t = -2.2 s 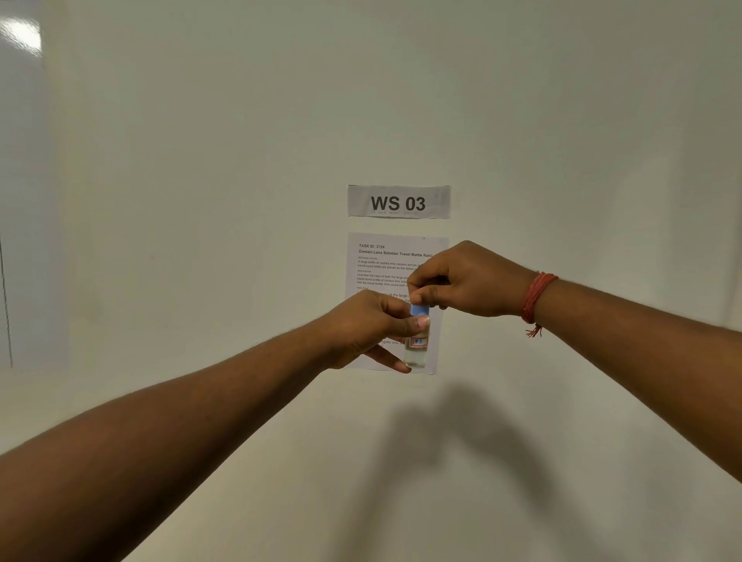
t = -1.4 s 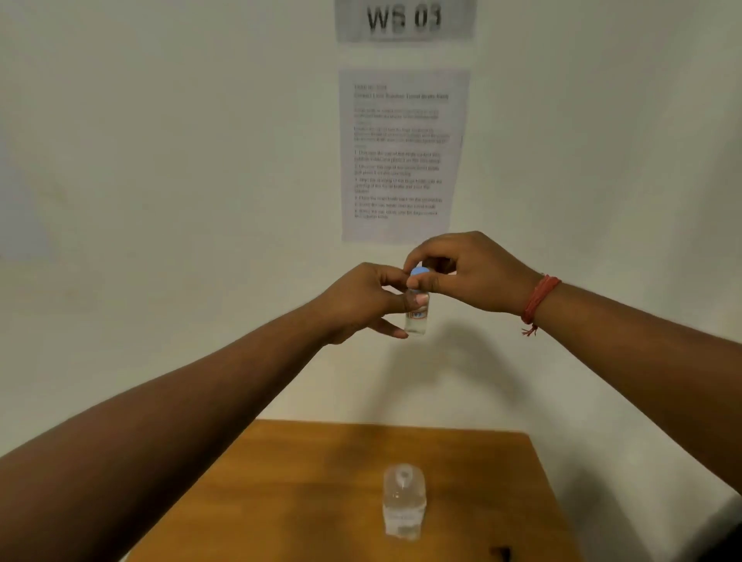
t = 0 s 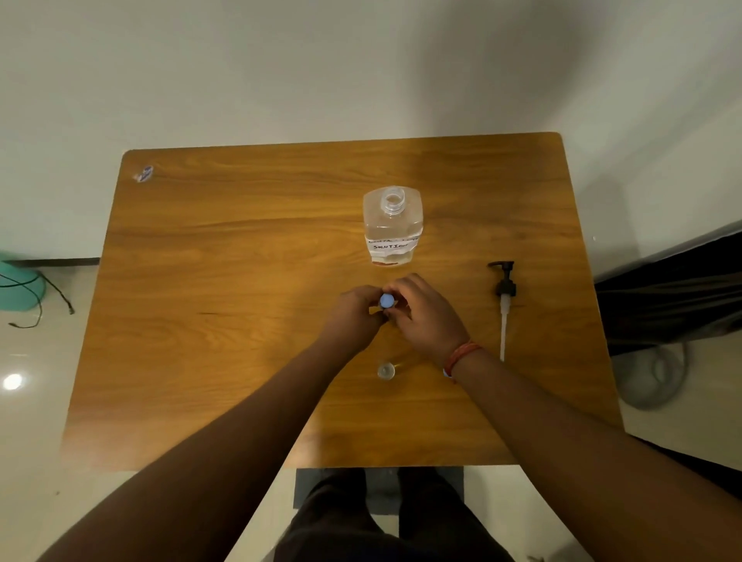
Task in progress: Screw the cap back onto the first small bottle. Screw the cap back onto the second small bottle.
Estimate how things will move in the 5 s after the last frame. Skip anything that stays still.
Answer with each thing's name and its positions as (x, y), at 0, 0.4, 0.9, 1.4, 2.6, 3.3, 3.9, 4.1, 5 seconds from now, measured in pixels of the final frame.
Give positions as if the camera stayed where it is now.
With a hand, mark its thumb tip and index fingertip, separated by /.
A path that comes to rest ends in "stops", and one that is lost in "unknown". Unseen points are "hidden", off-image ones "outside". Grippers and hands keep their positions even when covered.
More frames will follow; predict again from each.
small clear bottle: (386, 371) (386, 371) (386, 371) (386, 371) (398, 249) hidden hidden hidden hidden
small blue cap: hidden (450, 371) (450, 371) (451, 374) (479, 279) hidden hidden hidden hidden
left hand: (387, 314)/(390, 296) (390, 318)/(380, 283) (365, 383)/(369, 347) (381, 380)/(390, 349) (402, 242)/(417, 219) unknown
right hand: (386, 307)/(384, 291) (397, 312)/(397, 286) (445, 373)/(449, 361) (449, 378)/(447, 368) (463, 282)/(459, 263) unknown

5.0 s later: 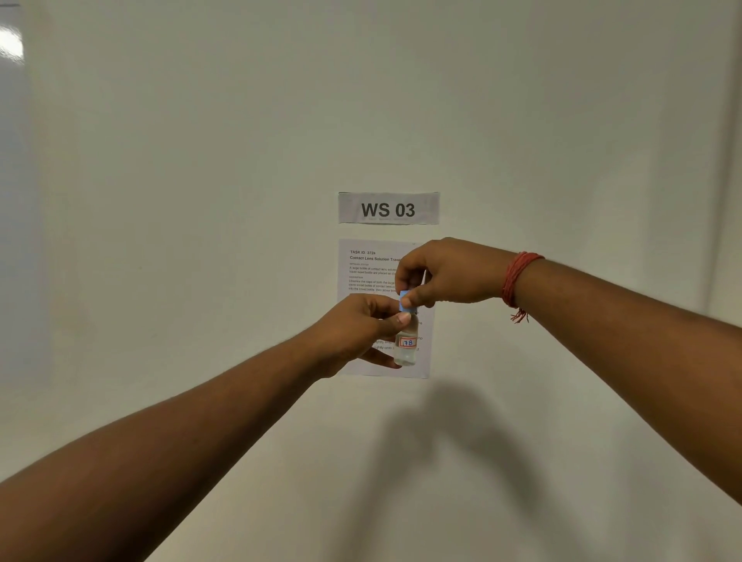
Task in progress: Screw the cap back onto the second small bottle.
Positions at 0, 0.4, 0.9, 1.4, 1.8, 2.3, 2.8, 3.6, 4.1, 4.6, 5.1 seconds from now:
small clear bottle: (406, 340) (406, 340) (406, 342) (409, 344) (412, 343) (411, 345) (412, 346) (414, 349) (417, 352) (415, 357) (402, 452)
small blue cap: (407, 301) (407, 302) (407, 307) (412, 308) (413, 309) (414, 311) (415, 311) (415, 313) (418, 317) (417, 324) (404, 421)
left hand: (405, 316)/(416, 321) (406, 317)/(417, 321) (406, 319)/(415, 324) (411, 320)/(418, 323) (414, 320)/(422, 324) (412, 323)/(420, 325) (412, 324)/(419, 328) (415, 324)/(423, 328) (418, 329)/(422, 333) (416, 335)/(422, 335) (404, 434)/(410, 427)
right hand: (398, 300)/(400, 294) (406, 283)/(398, 280) (401, 295)/(412, 296) (409, 296)/(403, 299) (417, 296)/(398, 290) (407, 295)/(398, 290) (403, 298)/(413, 303) (408, 300)/(405, 308) (412, 302)/(413, 312) (413, 308)/(413, 317) (402, 411)/(401, 412)

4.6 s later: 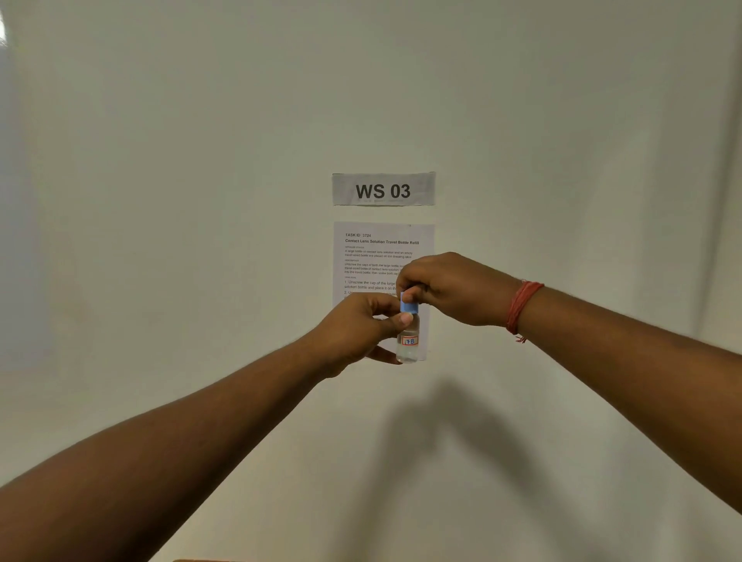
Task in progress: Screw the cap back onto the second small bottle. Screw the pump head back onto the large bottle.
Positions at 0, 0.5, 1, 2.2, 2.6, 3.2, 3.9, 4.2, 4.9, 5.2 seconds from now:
small clear bottle: (408, 337) (396, 431) outside outside outside outside outside outside hidden hidden
small blue cap: (409, 305) (398, 401) outside outside outside outside outside outside hidden hidden
large clear labeled bottle: hidden outside outside outside outside outside outside outside (380, 453) (370, 377)
black pump head with tube: hidden hidden outside outside outside outside outside outside (461, 406) (463, 317)
left hand: (408, 316)/(415, 316) (398, 413)/(404, 407) outside outside outside outside outside outside (374, 421)/(368, 410) (364, 343)/(361, 334)
right hand: (405, 289)/(405, 298) (396, 391)/(394, 392) outside outside outside outside outside outside (450, 408)/(468, 412) (450, 317)/(465, 321)

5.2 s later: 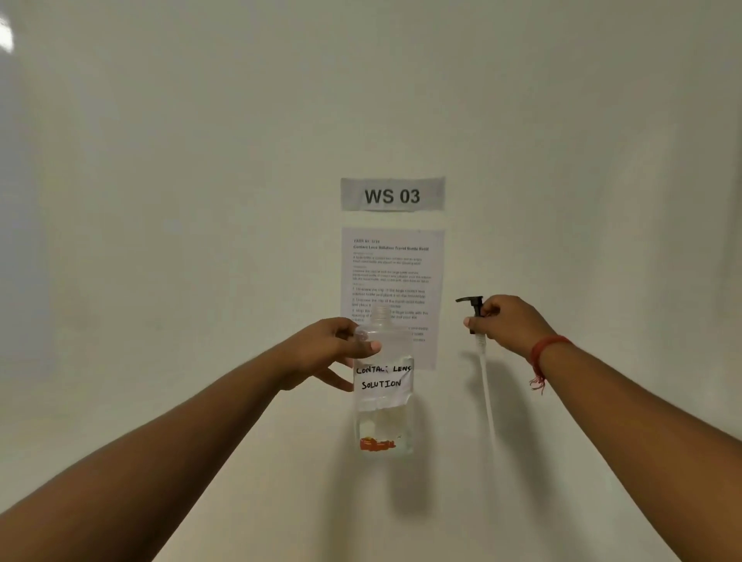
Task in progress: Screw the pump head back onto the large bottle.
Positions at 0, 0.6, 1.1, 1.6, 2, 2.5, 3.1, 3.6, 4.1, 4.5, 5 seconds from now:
large clear labeled bottle: (384, 384) (390, 375) (386, 415) (390, 412) (395, 403) (397, 394) (396, 398) stops
black pump head with tube: (478, 321) (479, 253) (482, 220) (441, 222) (404, 282) (399, 308) (397, 317) (401, 313) (398, 312) (405, 313) (404, 317)
left hand: (377, 348)/(373, 339) (387, 338)/(379, 329) (387, 386)/(375, 370) (389, 382)/(377, 365) (393, 369)/(383, 355) (395, 360)/(384, 347) (394, 367)/(384, 350) (399, 365)/(387, 349) (397, 362)/(387, 346) (399, 365)/(390, 347) (399, 369)/(389, 351)
right hand: (464, 321)/(479, 325) (466, 246)/(477, 254) (477, 206)/(480, 221) (434, 215)/(438, 222) (397, 279)/(395, 271) (394, 307)/(391, 295) (396, 320)/(389, 305) (383, 313)/(411, 307) (399, 312)/(403, 302) (385, 316)/(391, 301) (407, 316)/(397, 304)

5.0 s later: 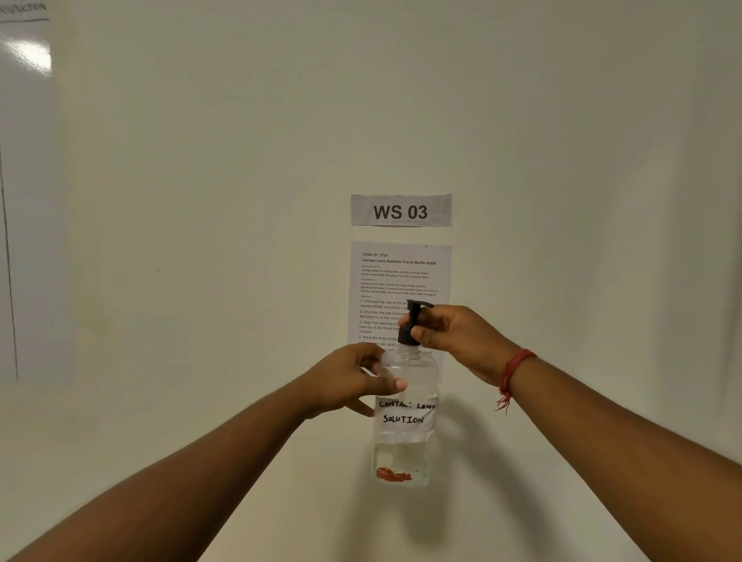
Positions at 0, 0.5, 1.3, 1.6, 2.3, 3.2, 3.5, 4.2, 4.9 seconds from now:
right hand: (412, 333)/(402, 322) (396, 329)/(408, 323) (404, 331)/(403, 317) (415, 336)/(402, 320) (415, 334)/(402, 320) (415, 337)/(412, 318) (424, 328)/(412, 314) (422, 319)/(412, 308) (424, 321)/(411, 306)

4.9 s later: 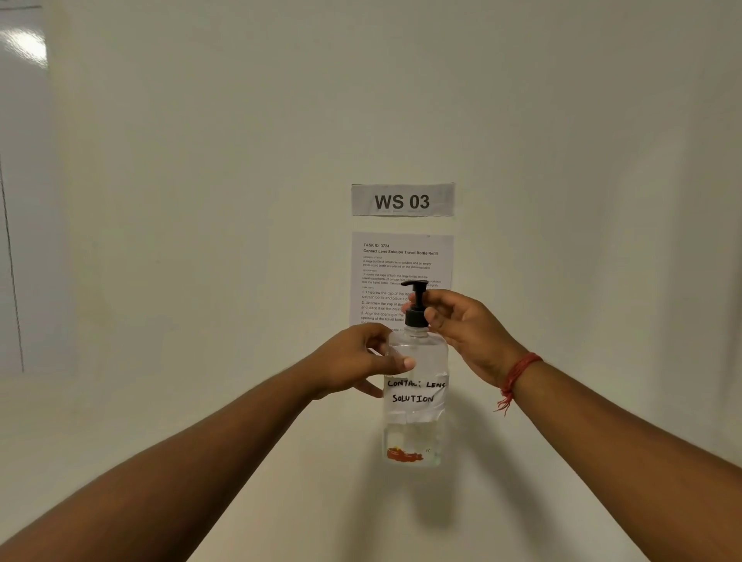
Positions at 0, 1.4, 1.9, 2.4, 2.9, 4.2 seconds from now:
large clear labeled bottle: (415, 396) (412, 402) (414, 402) (411, 403) (405, 429) outside
black pump head with tube: (416, 317) (412, 322) (413, 322) (411, 327) (404, 360) outside
left hand: (413, 364)/(403, 347) (409, 369)/(399, 351) (411, 369)/(400, 352) (409, 372)/(399, 352) (403, 405)/(392, 381) outside
right hand: (425, 310)/(413, 295) (417, 319)/(404, 306) (412, 322)/(407, 309) (411, 327)/(408, 314) (405, 373)/(402, 355) outside

